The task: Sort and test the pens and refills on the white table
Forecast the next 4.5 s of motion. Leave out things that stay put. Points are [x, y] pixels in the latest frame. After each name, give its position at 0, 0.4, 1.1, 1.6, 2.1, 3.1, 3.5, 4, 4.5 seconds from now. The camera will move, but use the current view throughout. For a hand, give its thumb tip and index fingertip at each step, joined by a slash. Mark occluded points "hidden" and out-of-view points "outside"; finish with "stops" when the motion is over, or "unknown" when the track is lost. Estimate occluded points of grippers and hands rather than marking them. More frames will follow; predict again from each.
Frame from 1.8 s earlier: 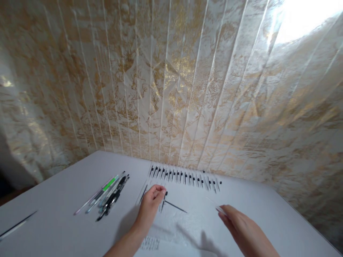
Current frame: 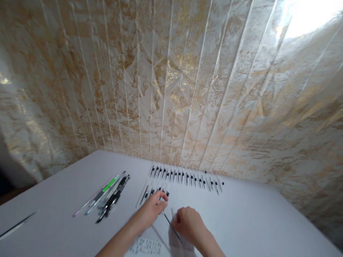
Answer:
clear pen barrel: [174, 216] [172, 202] [170, 204] [169, 203] stops
black ink refill: [173, 228] [173, 228] [173, 228] [167, 221] [180, 207] [169, 200] stops
left hand: [170, 202]/[168, 203] [164, 202]/[163, 202] [169, 202]/[165, 203] [169, 198]/[166, 200] [163, 189]/[161, 191] [173, 218]/[176, 202] [162, 195]/[163, 184] [153, 184]/[152, 175] [154, 183]/[152, 175]
right hand: [178, 221]/[178, 223] [172, 192]/[176, 194] [175, 199]/[171, 209] [171, 227]/[171, 229] [181, 203]/[180, 209] [172, 221]/[165, 213] [178, 197]/[174, 193] [182, 201]/[176, 192] [182, 200]/[175, 192]

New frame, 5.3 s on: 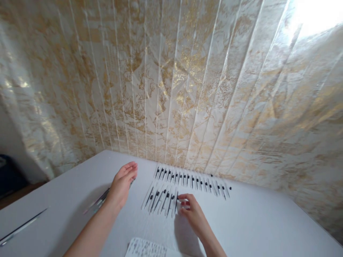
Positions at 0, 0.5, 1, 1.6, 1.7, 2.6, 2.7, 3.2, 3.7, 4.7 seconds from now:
clear pen barrel: hidden hidden hidden [185, 211] [191, 207] [189, 197] [192, 203] [192, 200] [193, 199] [190, 201]
left hand: [137, 170]/[136, 165] [125, 183]/[121, 185] unknown
right hand: [184, 212]/[179, 200] [191, 208]/[185, 198] [190, 202]/[187, 199] [181, 205]/[185, 212] [186, 202]/[191, 210] [191, 199]/[187, 214] [193, 197]/[191, 217] [199, 196]/[200, 212] [197, 197]/[194, 210] [195, 197]/[192, 214]

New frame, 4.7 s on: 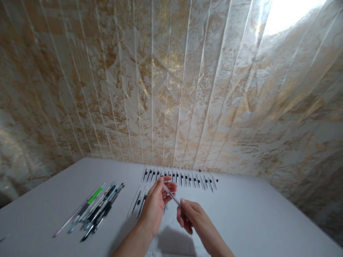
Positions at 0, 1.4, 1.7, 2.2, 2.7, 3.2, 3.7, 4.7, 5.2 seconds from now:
clear pen barrel: [176, 201] [180, 203] [187, 207] [199, 222] [172, 203] [170, 205] [169, 206] [168, 209] hidden
black ink refill: hidden hidden hidden [132, 185] [126, 188] [132, 191] [160, 220] [170, 210] [168, 213]
left hand: [163, 176]/[170, 178] [169, 183]/[173, 188] [176, 190]/[181, 196] [125, 165]/[126, 175] [132, 161]/[131, 171] [141, 164]/[141, 174] [169, 184]/[168, 196] [157, 184]/[157, 178] [173, 198]/[175, 187]
right hand: [181, 197]/[179, 213] [185, 203]/[185, 209] [193, 213]/[192, 215] [202, 224]/[199, 225] [175, 204]/[175, 195] [174, 202]/[172, 192] [162, 204]/[161, 214] [178, 203]/[176, 211] [171, 203]/[167, 199]

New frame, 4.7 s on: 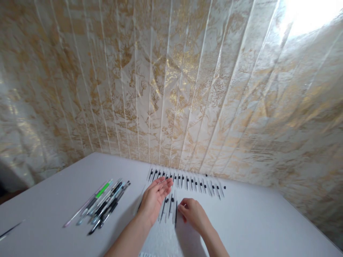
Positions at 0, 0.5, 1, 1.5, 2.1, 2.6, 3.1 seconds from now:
left hand: [164, 185]/[164, 179] [179, 201]/[182, 190] [179, 199]/[180, 191] [178, 233]/[184, 198] [172, 228]/[180, 206] [172, 227]/[180, 197] [172, 227]/[179, 194]
right hand: [183, 207]/[181, 215] [177, 207]/[174, 202] [181, 204]/[179, 202] [187, 202]/[184, 202] [188, 209]/[183, 204] [189, 205]/[181, 196] [187, 206]/[178, 193]

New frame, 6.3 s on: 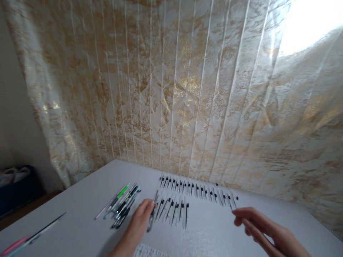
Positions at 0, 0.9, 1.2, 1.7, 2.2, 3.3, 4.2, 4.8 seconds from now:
clear pen with black grip: [153, 211] [168, 187] [176, 202] [180, 208] [180, 204] [185, 199] [177, 201] [198, 205]
black ink refill: hidden hidden hidden hidden hidden hidden [180, 231] [214, 228]
black pen cap with clip: hidden [189, 221] [195, 231] [190, 235] [197, 230] hidden hidden hidden
left hand: [155, 201]/[155, 211] [162, 177]/[165, 179] [171, 182]/[173, 183] [179, 182]/[183, 186] [185, 189]/[183, 191] [190, 194]/[191, 195] [183, 191]/[183, 192] [200, 210]/[198, 218]
right hand: [239, 226]/[230, 218] [186, 216]/[180, 230] [191, 211]/[179, 222] [189, 215]/[173, 228] [179, 222]/[183, 231] [186, 219]/[182, 233] [179, 221]/[178, 230] [217, 223]/[214, 230]

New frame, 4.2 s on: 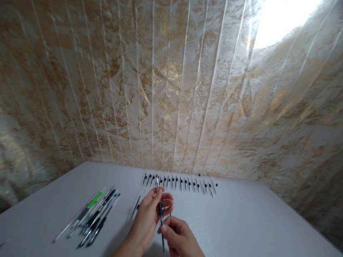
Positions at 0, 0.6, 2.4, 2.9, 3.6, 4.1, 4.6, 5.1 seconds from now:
clear pen with black grip: [159, 201] [181, 200] [176, 208] stops
black ink refill: [162, 234] [198, 219] hidden hidden hidden [183, 221] [177, 211] [176, 210]
left hand: [165, 190]/[165, 191] [183, 205]/[182, 214] [173, 240]/[180, 224] [172, 242]/[179, 225] [173, 242]/[181, 226] [178, 245]/[187, 237] [175, 234]/[183, 227] [176, 236]/[183, 222]
right hand: [161, 224]/[161, 232] [200, 215]/[197, 221] [184, 198]/[177, 195] [185, 200]/[179, 200] [185, 205]/[180, 203] [183, 205]/[177, 203] [183, 209]/[177, 206] [182, 206]/[178, 206]

